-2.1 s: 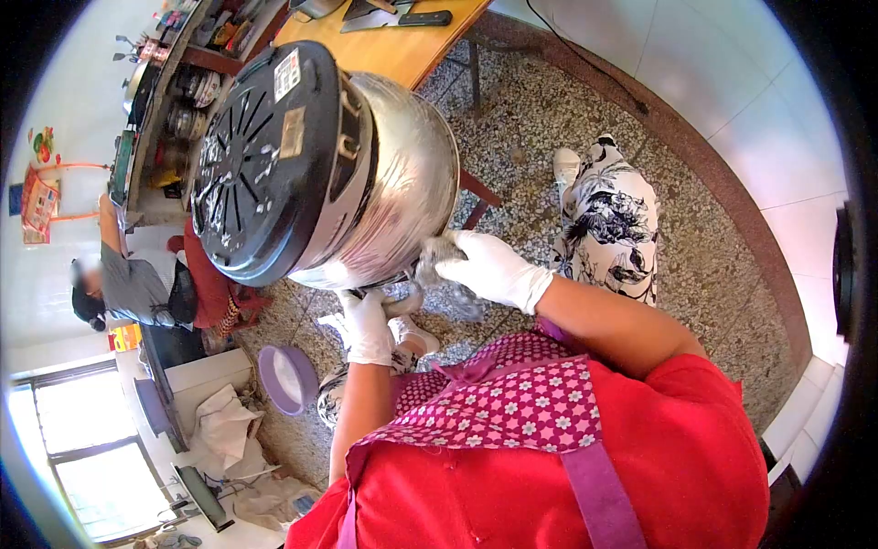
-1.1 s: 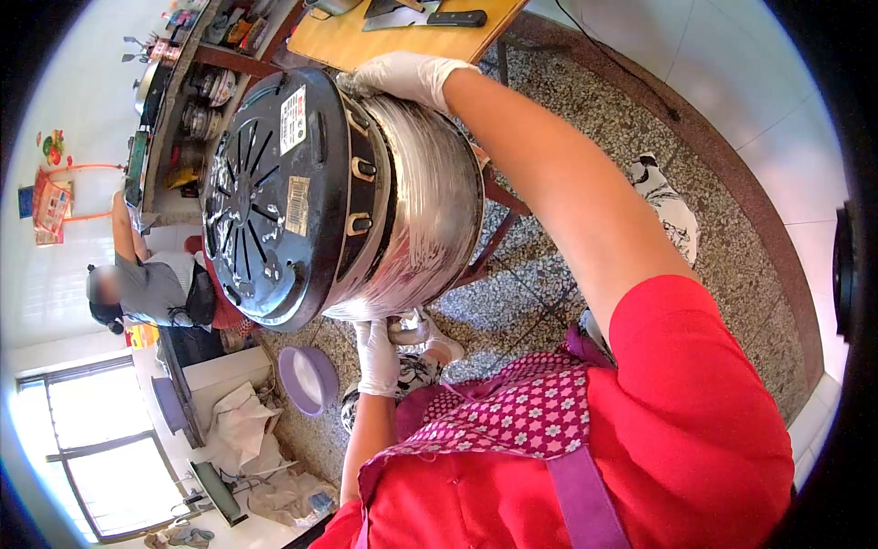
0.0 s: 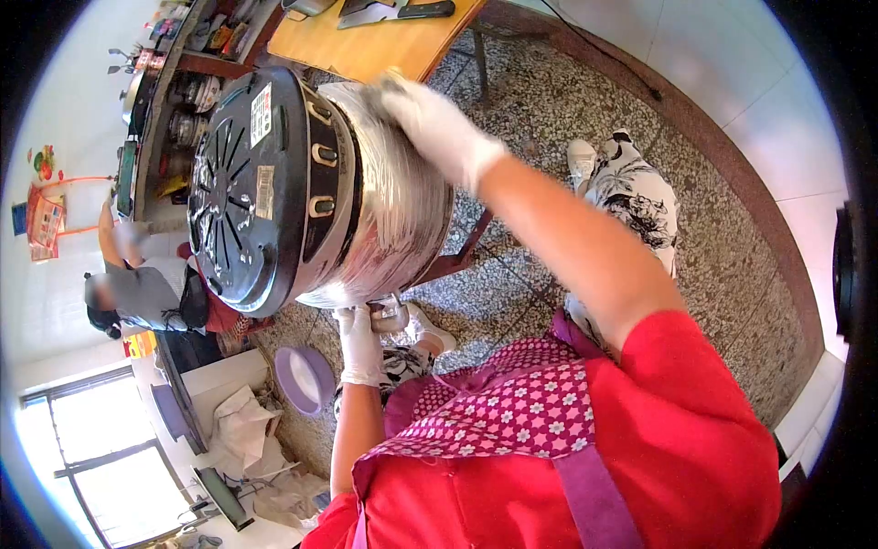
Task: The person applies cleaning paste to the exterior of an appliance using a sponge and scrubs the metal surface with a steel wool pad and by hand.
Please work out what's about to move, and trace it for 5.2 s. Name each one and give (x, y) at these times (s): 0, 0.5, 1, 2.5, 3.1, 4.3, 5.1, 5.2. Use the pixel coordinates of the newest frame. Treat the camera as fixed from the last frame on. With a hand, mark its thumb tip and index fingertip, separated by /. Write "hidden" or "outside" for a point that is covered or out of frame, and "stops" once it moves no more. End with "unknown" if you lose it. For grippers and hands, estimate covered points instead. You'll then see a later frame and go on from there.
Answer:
steel electric cooker with black base: (322, 192) (299, 195) (312, 185) (319, 188) (312, 192) (312, 210) (306, 203) (304, 202)
steel wool pad: (376, 96) (362, 130) (351, 117) (331, 81) (350, 98) (372, 88) (371, 195) (372, 258)
left hand: (363, 302)/(352, 284) (343, 331)/(338, 312) (269, 179)/(258, 132) (271, 164)/(262, 120) (271, 157)/(263, 119) stops
right hand: (387, 110)/(381, 95) (377, 139)/(368, 100) (362, 116)/(338, 95) (350, 88)/(333, 90) (366, 112)/(360, 86) (385, 95)/(379, 103) (373, 202)/(358, 148) (382, 274)/(357, 234)

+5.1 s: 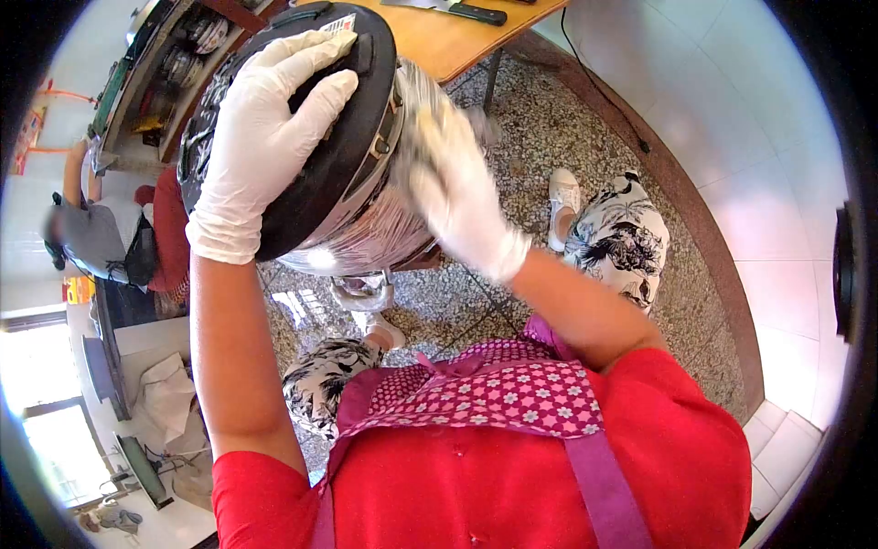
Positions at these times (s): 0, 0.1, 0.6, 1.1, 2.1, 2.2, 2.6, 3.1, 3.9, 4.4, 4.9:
steel electric cooker with black base: (340, 151) (339, 150) (310, 192) (319, 193) (314, 204) (313, 197) (318, 206) (316, 199) (321, 190) (331, 171) (338, 159)
steel wool pad: (412, 162) (390, 227) (432, 188) (315, 259) (333, 247) (305, 254) (420, 183) (355, 242) (419, 80) (415, 85) (407, 178)
right hand: (411, 170)/(413, 113) (393, 247)/(385, 197) (437, 238)/(406, 236) (341, 280)/(318, 275) (346, 256)/(344, 242) (310, 271)/(319, 258) (416, 199)/(422, 191) (366, 237)/(364, 222) (414, 81)/(417, 79) (428, 86)/(426, 94) (405, 202)/(421, 146)

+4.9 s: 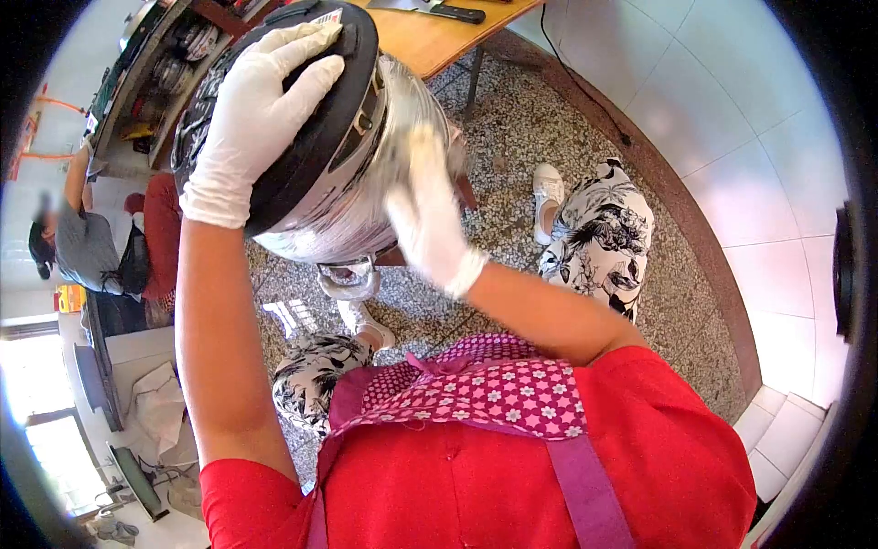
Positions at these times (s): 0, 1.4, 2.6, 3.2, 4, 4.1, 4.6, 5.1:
steel electric cooker with black base: (329, 144) (198, 232) (263, 210) (269, 205) (278, 204) (278, 202) (269, 213) (270, 212)
steel wool pad: (395, 165) (228, 325) (223, 174) (238, 174) (246, 214) (289, 252) (229, 198) (241, 227)
left hand: (333, 61)/(332, 28) (287, 318)/(201, 327) (227, 192)/(225, 170) (238, 186)/(242, 163) (257, 219)/(254, 206) (297, 244)/(269, 240) (241, 211)/(233, 193) (257, 231)/(236, 223)
right hand: (393, 188)/(408, 134) (221, 347)/(209, 338) (196, 221)/(179, 188) (206, 210)/(193, 200) (207, 204)/(195, 195) (206, 203)/(195, 194) (196, 218)/(189, 205) (195, 216)/(187, 206)

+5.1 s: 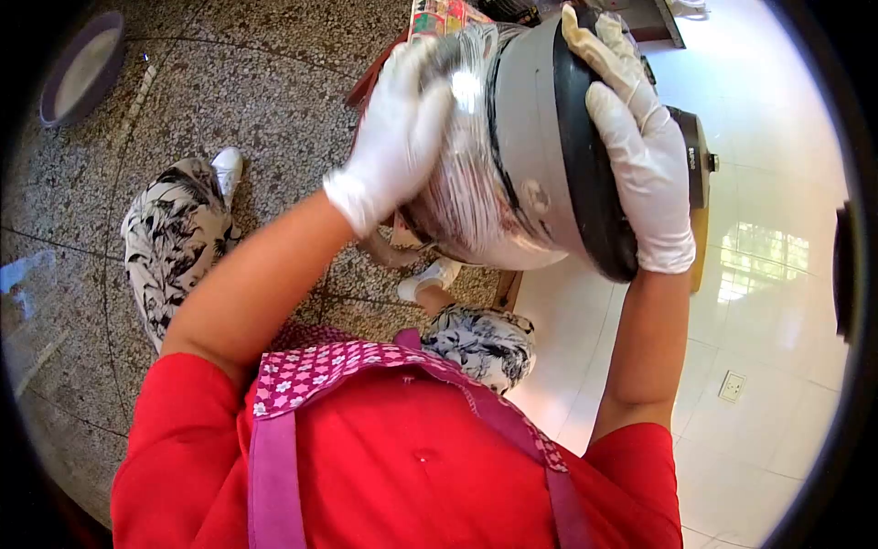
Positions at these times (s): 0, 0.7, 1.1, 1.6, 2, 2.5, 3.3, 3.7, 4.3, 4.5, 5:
steel wool pad: (442, 62) (438, 210) (454, 221) (430, 210) (455, 242) (503, 33) (530, 26) (494, 71) (528, 28) (490, 142) (464, 28)
left hand: (449, 97)/(440, 47) (449, 244)/(415, 171) (468, 258)/(415, 191) (461, 242)/(400, 176) (463, 274)/(426, 206) (500, 57)/(499, 25) (528, 40)/(527, 29) (488, 92)/(501, 58) (519, 46)/(525, 34) (473, 150)/(496, 105) (455, 39)/(464, 37)
right hand: (591, 89)/(573, 42) (592, 85)/(575, 40) (587, 75)/(574, 29) (585, 71)/(572, 25) (585, 71)/(568, 26) (582, 82)/(566, 36) (588, 105)/(576, 54) (587, 101)/(576, 46) stops

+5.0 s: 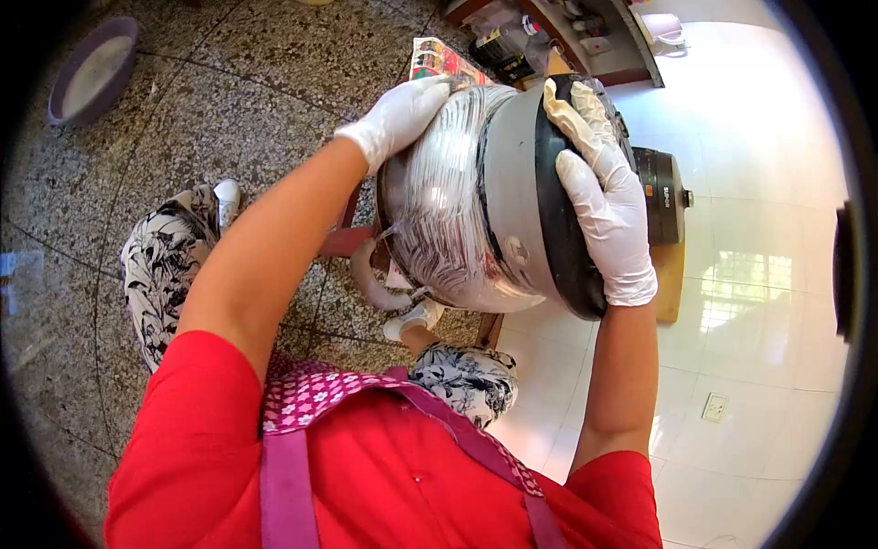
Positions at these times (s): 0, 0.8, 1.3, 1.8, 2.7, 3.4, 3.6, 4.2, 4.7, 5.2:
steel electric cooker with black base: (497, 199) (501, 204) (500, 201) (504, 203) (506, 198) (507, 204) (510, 209) (519, 228) (502, 207) (506, 211)
steel wool pad: (457, 84) (456, 100) (490, 92) (382, 229) (391, 234) (407, 244) (461, 281) (414, 161) (426, 105) (400, 184)
left hand: (448, 95)/(456, 92) (446, 114)/(454, 95) (483, 108)/(487, 89) (446, 262)/(464, 210) (456, 275)/(491, 244) (464, 304)/(505, 268) (470, 337)/(528, 307) (431, 204)/(433, 150) (433, 115)/(444, 96) (400, 194)/(407, 161)
right hand: (560, 157)/(549, 112) (561, 154)/(552, 108) (558, 149)/(549, 103) (559, 148)/(550, 100) (561, 148)/(554, 100) (555, 131)/(551, 78) (559, 137)/(555, 81) (553, 135)/(550, 80) (556, 137)/(549, 91) (567, 133)/(563, 88)

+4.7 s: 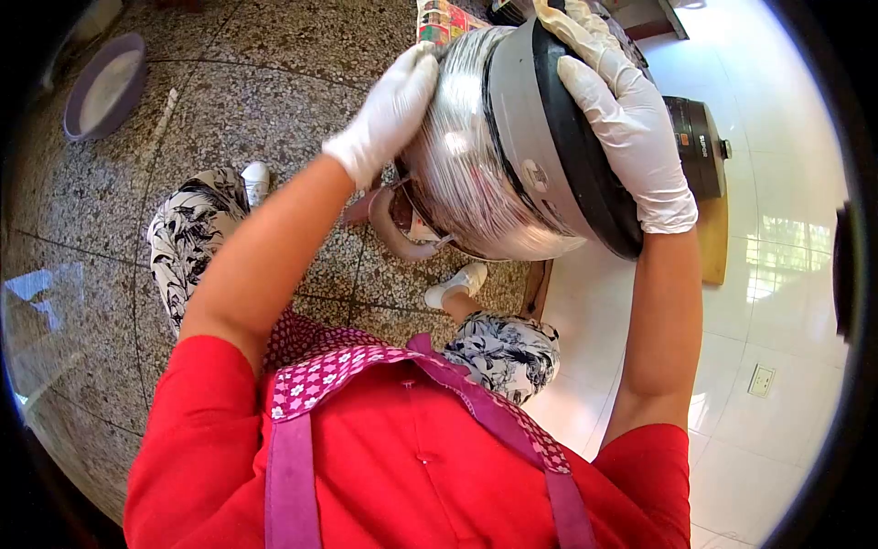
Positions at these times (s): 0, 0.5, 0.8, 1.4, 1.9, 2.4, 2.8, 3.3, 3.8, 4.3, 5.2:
steel electric cooker with black base: (519, 144) (524, 150) (548, 141) (560, 144) (522, 135) (529, 146) (530, 145) (539, 149) (544, 140) (539, 143) (539, 145)
steel wool pad: (434, 58) (417, 138) (401, 86) (391, 99) (404, 257) (469, 298) (388, 265) (394, 149) (391, 142) (494, 71) (396, 188)
left hand: (441, 65)/(451, 48) (417, 148)/(422, 115) (413, 99)/(409, 77) (404, 112)/(414, 113) (417, 238)/(421, 234) (476, 274)/(479, 274) (436, 241)/(433, 238) (479, 169)/(498, 121) (492, 159)/(503, 132) (499, 89)/(512, 74) (484, 181)/(499, 132)
right hand: (564, 62)/(550, 20) (576, 58)/(565, 17) (731, 141)/(720, 98) (662, 224)/(654, 203) (675, 169)/(653, 153) (670, 146)/(658, 131) (662, 144)/(668, 141) (664, 149)/(670, 145) (663, 149)/(665, 146) stops

